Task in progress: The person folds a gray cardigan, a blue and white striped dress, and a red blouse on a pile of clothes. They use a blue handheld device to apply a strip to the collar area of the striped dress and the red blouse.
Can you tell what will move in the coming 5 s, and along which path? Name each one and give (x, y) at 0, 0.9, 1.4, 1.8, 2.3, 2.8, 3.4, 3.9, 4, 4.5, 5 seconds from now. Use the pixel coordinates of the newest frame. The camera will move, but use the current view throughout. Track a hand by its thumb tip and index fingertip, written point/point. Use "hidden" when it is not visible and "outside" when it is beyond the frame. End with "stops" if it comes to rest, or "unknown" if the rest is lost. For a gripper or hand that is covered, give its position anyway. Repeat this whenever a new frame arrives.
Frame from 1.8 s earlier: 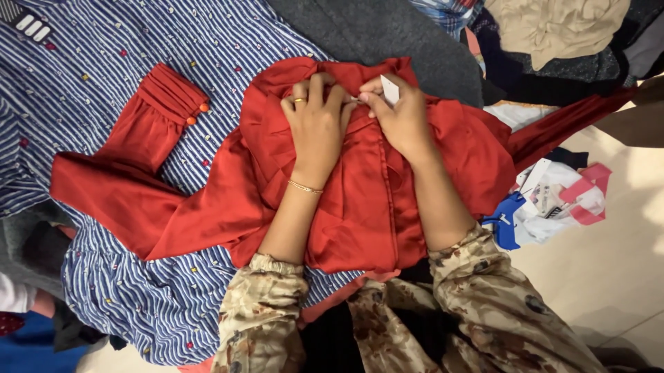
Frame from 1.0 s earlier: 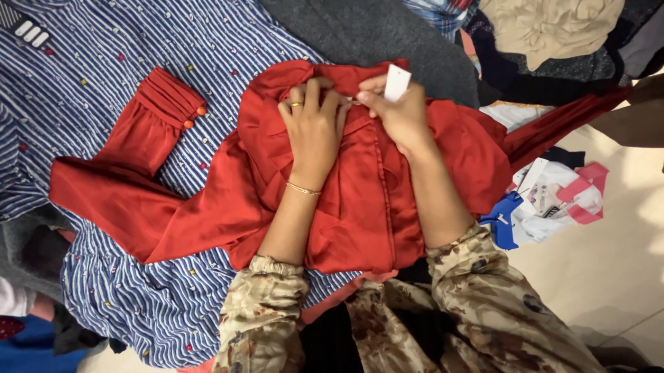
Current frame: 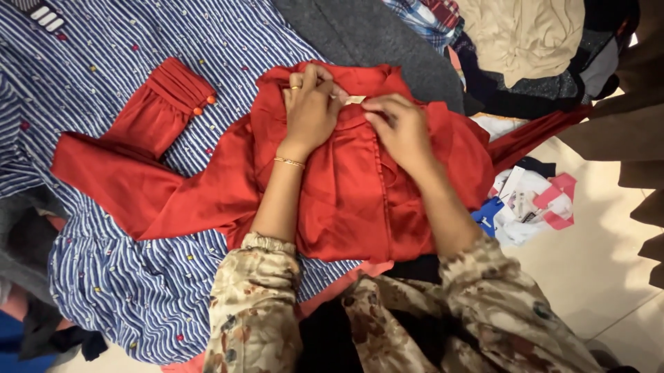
black and white striped hang tag: hidden hidden (378, 113) (386, 93) (376, 99) (360, 110) (364, 105) (367, 104) (366, 105) (349, 114) (349, 115)
left hand: (342, 94)/(340, 103) (335, 85)/(343, 102) (339, 92)/(333, 93) (340, 92)/(340, 101) (339, 86)/(342, 96) (339, 83)/(344, 91) (334, 79)/(343, 89) (339, 89)/(340, 95) (337, 87)/(342, 93) (332, 82)/(343, 94) (338, 91)/(343, 94)
right hand: (366, 113)/(364, 106) (516, 172)/(512, 171) (370, 118)/(365, 95) (381, 90)/(378, 80) (378, 103)/(384, 96) (363, 109)/(366, 101) (370, 102)/(371, 96) (374, 100)/(375, 94) (373, 102)/(373, 95) (355, 112)/(352, 106) (354, 114)/(352, 105)

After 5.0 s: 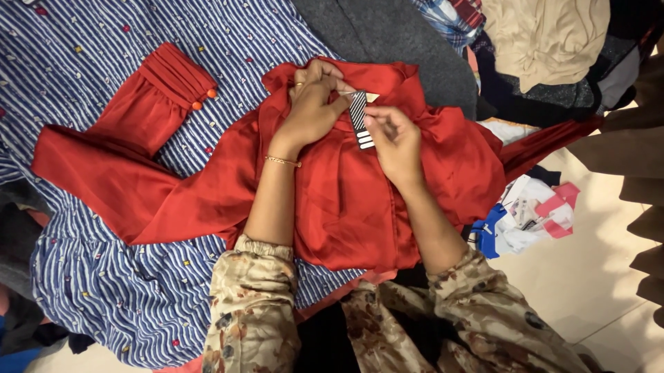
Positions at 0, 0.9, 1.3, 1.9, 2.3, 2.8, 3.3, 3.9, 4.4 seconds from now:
blue tagging gun: (488, 230) (484, 233) (513, 225) (442, 164) (397, 137) (437, 146) (421, 140) (389, 126) (379, 131)
right hand: (366, 120)/(365, 110) (469, 241)/(498, 219) (512, 220)/(517, 214) (446, 170)/(420, 152) (402, 138)/(382, 132) (463, 133)/(427, 135) (403, 148)/(402, 133) (375, 117)/(377, 138) (369, 123)/(371, 134)

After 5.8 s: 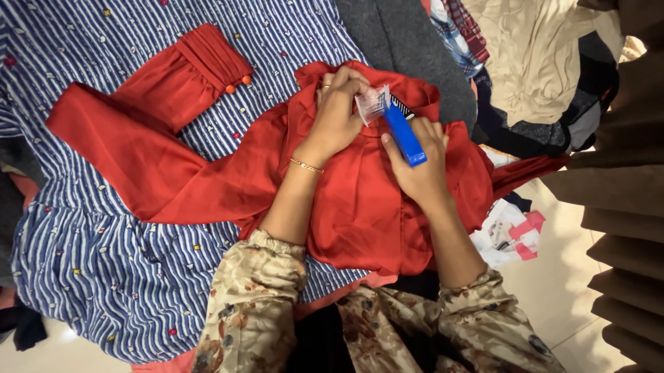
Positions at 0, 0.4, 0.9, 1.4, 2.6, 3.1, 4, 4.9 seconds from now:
black and white striped hang tag: (399, 108) (401, 105) (398, 110) (396, 115) (399, 112) (386, 108) (397, 108) (401, 106)
blue tagging gun: (404, 135) (405, 127) (405, 123) (480, 162) (483, 227) stops
left hand: (372, 106)/(374, 100) (382, 101)/(378, 103) (373, 111)/(371, 108) (370, 107)/(369, 108) (372, 97)/(374, 92) (371, 102)/(375, 97) (371, 90)/(375, 97) (341, 76)/(344, 78)
right hand: (385, 136)/(400, 136) (385, 130)/(397, 125) (389, 134)/(396, 131) (448, 162)/(461, 146) (412, 140)/(410, 132) (382, 123)/(377, 112) (413, 119)/(408, 121) (414, 124)/(427, 101)

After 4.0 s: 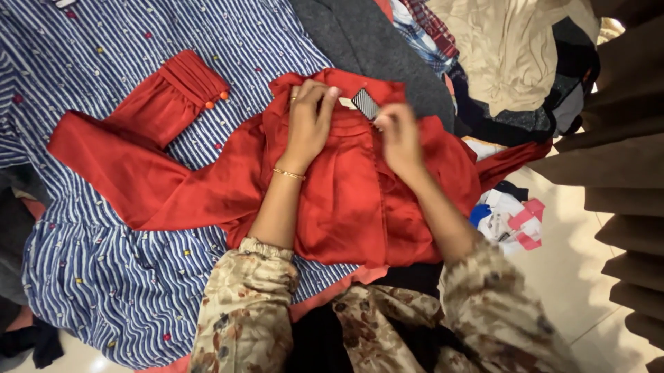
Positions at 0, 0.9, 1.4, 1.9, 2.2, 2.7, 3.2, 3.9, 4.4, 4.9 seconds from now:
red satin blouse: (353, 174) (353, 172) (348, 171) (351, 173) (379, 178) (411, 227) (188, 137) (179, 107) (179, 112) outside
black and white striped hang tag: (368, 106) (371, 104) (357, 139) (357, 139) (395, 151) hidden hidden hidden hidden hidden
left hand: (336, 90)/(343, 97) (305, 80)/(308, 81) (301, 86)/(294, 90) (310, 95)/(295, 95) (306, 158)/(271, 135) (256, 346)/(217, 354) unknown
right hand: (383, 114)/(380, 117) (385, 119)/(394, 96) (376, 172)/(371, 152) (413, 140)/(426, 130) (524, 139)/(556, 132) (592, 117)/(603, 112) outside (274, 45)/(265, 17) (237, 45)/(239, 13) unknown

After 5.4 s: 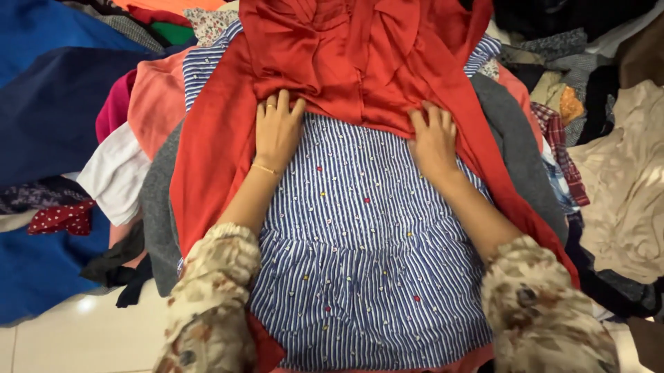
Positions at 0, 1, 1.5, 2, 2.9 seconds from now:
red satin blouse: (353, 62) (359, 104) (360, 148) (363, 181) (359, 201)
left hand: (297, 119)/(301, 105) (303, 164)/(302, 167) (263, 169)/(270, 164) (304, 275)/(302, 247) (292, 308)/(273, 255)
right hand: (414, 138)/(411, 115) (419, 180)/(424, 154) (394, 283)/(375, 279) (388, 358)/(391, 357) (470, 231)/(479, 238)

